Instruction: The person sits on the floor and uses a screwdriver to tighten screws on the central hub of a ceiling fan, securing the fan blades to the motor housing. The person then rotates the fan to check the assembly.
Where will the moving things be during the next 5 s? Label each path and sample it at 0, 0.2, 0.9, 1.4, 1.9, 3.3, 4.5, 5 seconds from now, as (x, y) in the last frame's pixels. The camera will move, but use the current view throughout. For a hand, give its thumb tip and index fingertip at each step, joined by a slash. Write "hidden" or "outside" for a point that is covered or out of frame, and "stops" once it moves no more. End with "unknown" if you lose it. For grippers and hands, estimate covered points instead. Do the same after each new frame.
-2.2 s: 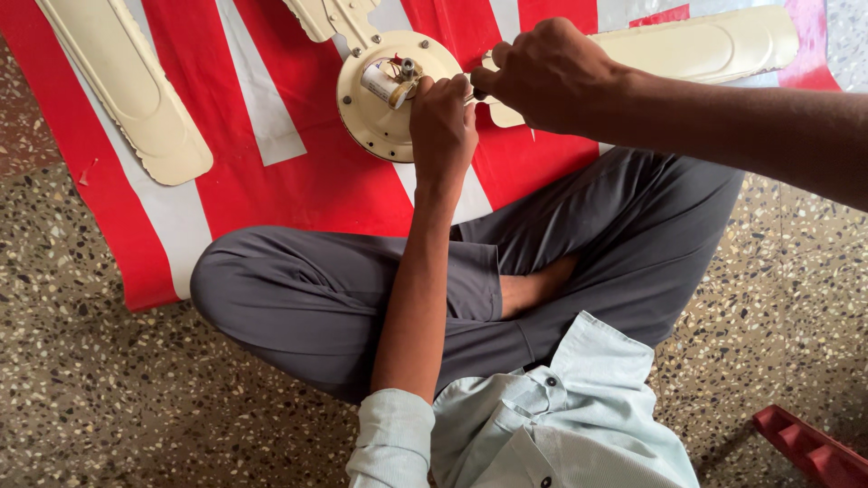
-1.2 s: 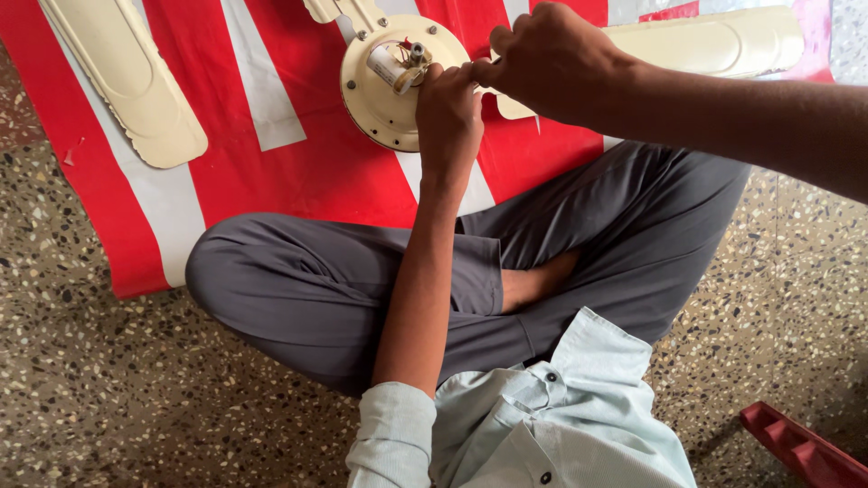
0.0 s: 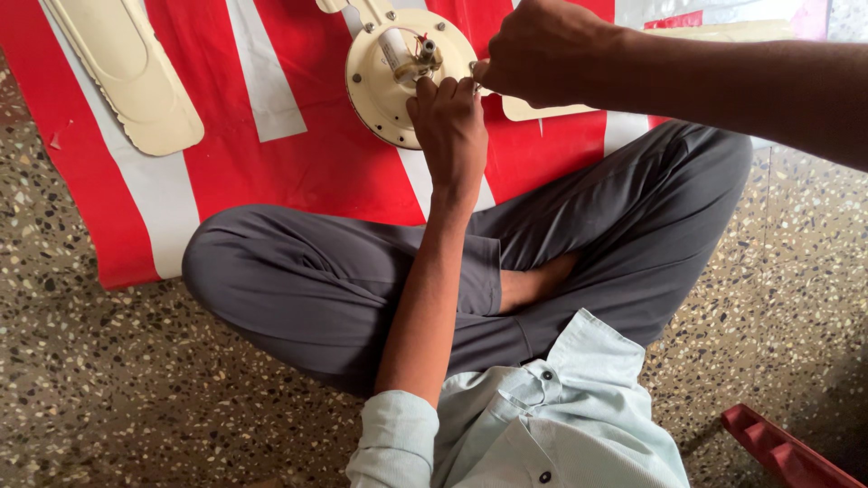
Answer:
left hand: (471, 90)/(470, 89) (473, 89)/(472, 86) (474, 113)/(472, 88) (473, 112)/(471, 86) (471, 113)/(471, 91) (470, 113)/(471, 91) (473, 109)/(477, 82) (477, 89)/(473, 81)
right hand: (514, 72)/(497, 65) (523, 73)/(511, 70) (522, 73)/(515, 66) (523, 91)/(525, 73) (528, 81)/(526, 78) (524, 102)/(526, 78) (512, 77)/(512, 72) (524, 70)/(496, 54)

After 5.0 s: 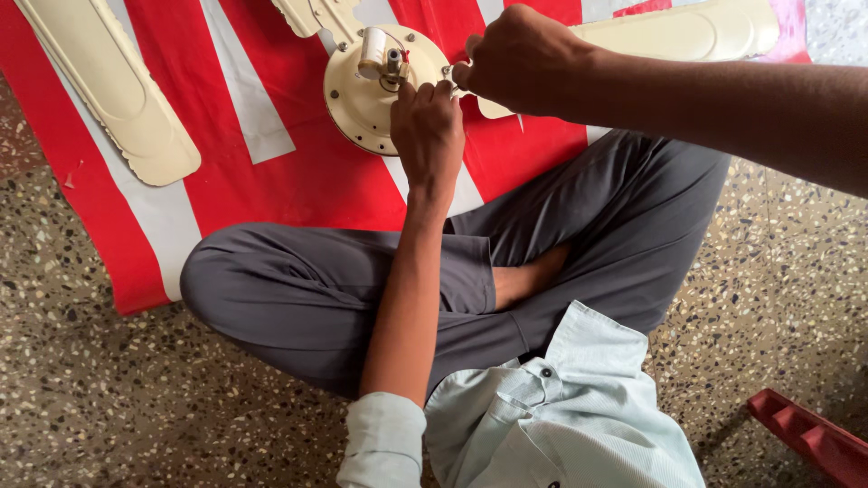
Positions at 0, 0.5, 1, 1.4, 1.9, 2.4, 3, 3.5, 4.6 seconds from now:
right hand: (493, 72)/(466, 60) (494, 83)/(468, 68) (498, 84)/(481, 69) (489, 81)/(462, 62) (474, 90)/(507, 71) (475, 82)/(506, 62) (501, 88)/(477, 58) (488, 92)/(468, 55) (487, 94)/(471, 72)

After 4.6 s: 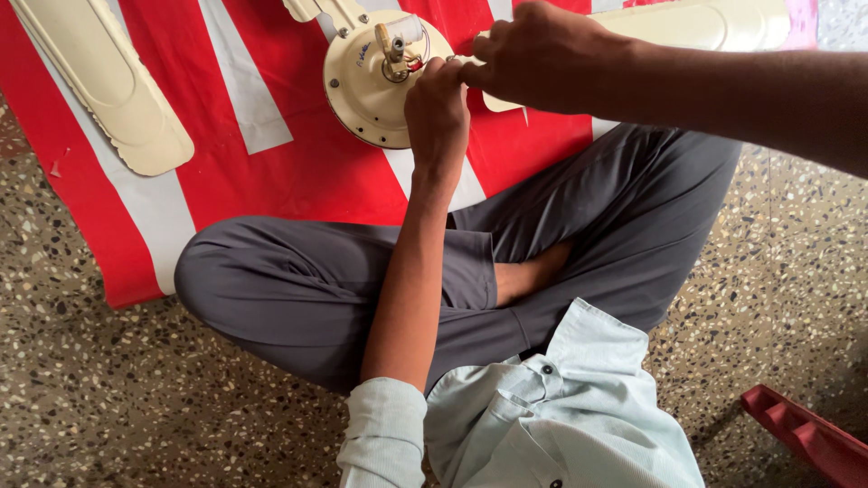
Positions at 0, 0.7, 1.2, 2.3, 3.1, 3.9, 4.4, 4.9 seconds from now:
right hand: (494, 87)/(477, 63) (482, 71)/(504, 76) (476, 74)/(502, 73) (489, 85)/(481, 65) (487, 76)/(474, 55) (484, 92)/(478, 55) (490, 85)/(473, 61) (479, 86)/(477, 60)

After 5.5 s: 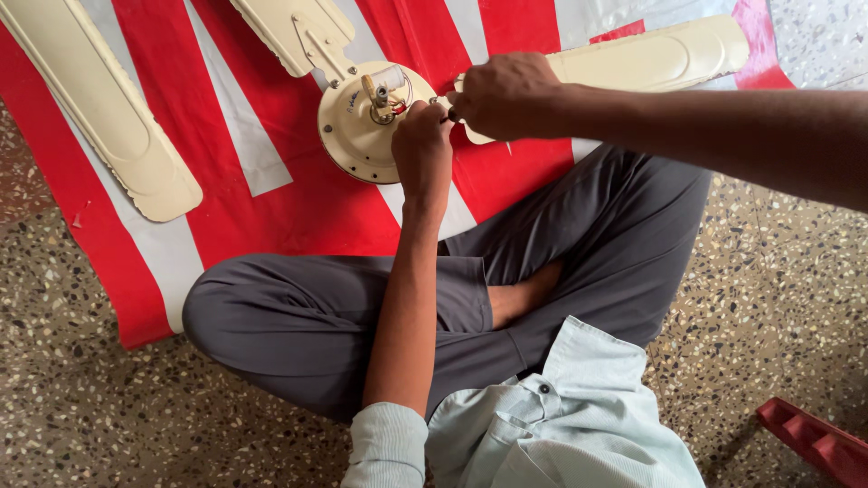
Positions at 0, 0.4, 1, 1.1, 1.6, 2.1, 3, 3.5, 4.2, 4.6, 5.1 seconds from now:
cream ceiling fan with two blades: (378, 121) (376, 120) (376, 121) (376, 123) (376, 120) (379, 122) (378, 122) (378, 122) (424, 102) (424, 102) (412, 94)
black-handled screwdriver: (453, 115) (451, 113) (455, 114) (455, 119) (455, 114) (460, 116) (453, 119) (450, 119) (552, 31) (515, 77) (490, 97)
left hand: (444, 115)/(441, 124) (442, 116)/(442, 123) (442, 115)/(442, 120) (440, 117)/(444, 123) (446, 117)/(446, 120) (447, 116)/(445, 120) (447, 113)/(449, 123) (440, 118)/(446, 115) (397, 141)/(395, 133) (408, 132)/(391, 117) (464, 110)/(392, 82)
right hand: (466, 109)/(479, 111) (468, 119)/(470, 103) (453, 110)/(487, 125) (458, 129)/(486, 119) (461, 117)/(475, 117) (463, 110)/(483, 124) (463, 125)/(482, 111) (471, 128)/(480, 109) (600, 34)/(578, 37) (546, 64)/(549, 58) (503, 91)/(508, 77)

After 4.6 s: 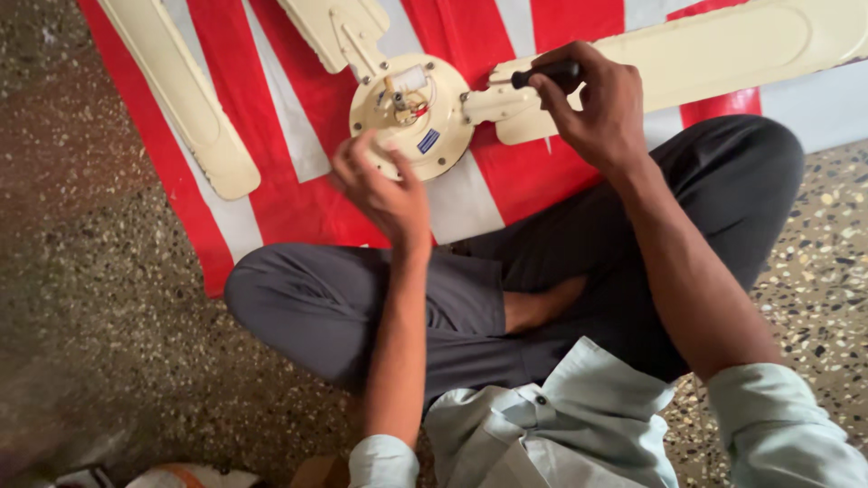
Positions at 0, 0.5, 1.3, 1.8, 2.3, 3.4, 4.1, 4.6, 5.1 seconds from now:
cream ceiling fan with two blades: (411, 117) (400, 107) (391, 109) (393, 108) (395, 109) (404, 109) (426, 113) (422, 115) (402, 109)
black-handled screwdriver: (542, 76) (498, 99) hidden hidden hidden outside stops
left hand: (389, 146)/(369, 133) (455, 121)/(374, 98) (444, 119)/(370, 103) (446, 119)/(368, 104) (448, 122)/(370, 105) (460, 125)/(377, 101) (478, 134)/(398, 113) (473, 131)/(394, 128) (475, 108)/(389, 126)
right hand: (537, 77)/(545, 68) (483, 107)/(490, 92) (479, 104)/(477, 92) (486, 111)/(486, 97) (484, 104)/(475, 93) (575, 95)/(601, 70) (579, 98)/(586, 90) (578, 55)/(581, 38) outside

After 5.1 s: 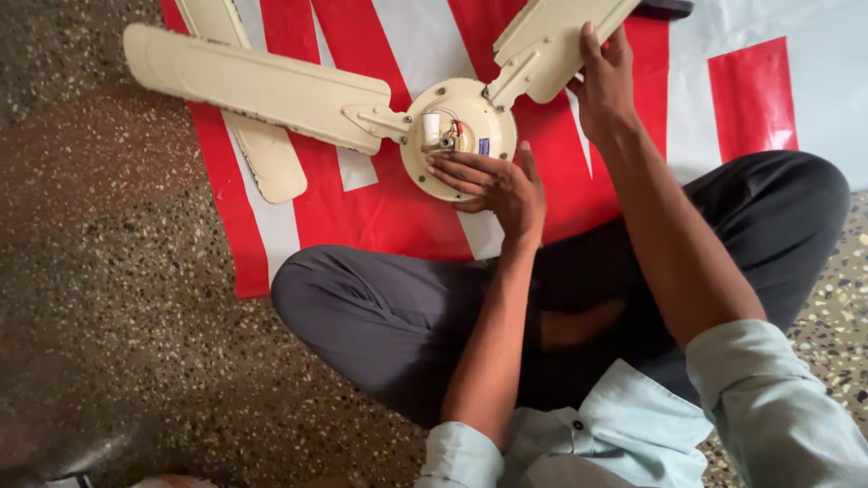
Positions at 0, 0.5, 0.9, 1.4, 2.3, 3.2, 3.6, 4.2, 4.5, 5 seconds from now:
cream ceiling fan with two blades: (458, 138) (447, 139) (439, 142) (440, 144) (447, 143) stops
loose cream fan blade: (237, 75) (237, 75) (237, 75) (237, 75) (237, 75) (237, 75) (253, 93) (185, 25) outside outside
left hand: (528, 140)/(447, 152) (529, 139)/(462, 139) (534, 140)/(463, 136) (520, 143)/(472, 129) (543, 135)/(478, 121) (268, 142)/(249, 140) (300, 141)/(242, 150) (241, 99)/(221, 110) (339, 74)/(333, 72) (606, 112)/(582, 126)
right hand: (587, 27)/(584, 10) (506, 16)/outside (464, 6)/(454, 4) (415, 13)/(413, 22) (418, 24)/(419, 19) (687, 89)/(679, 77) (646, 102)/(637, 92) (632, 102)/(630, 92) (555, 93)/(583, 23) outside

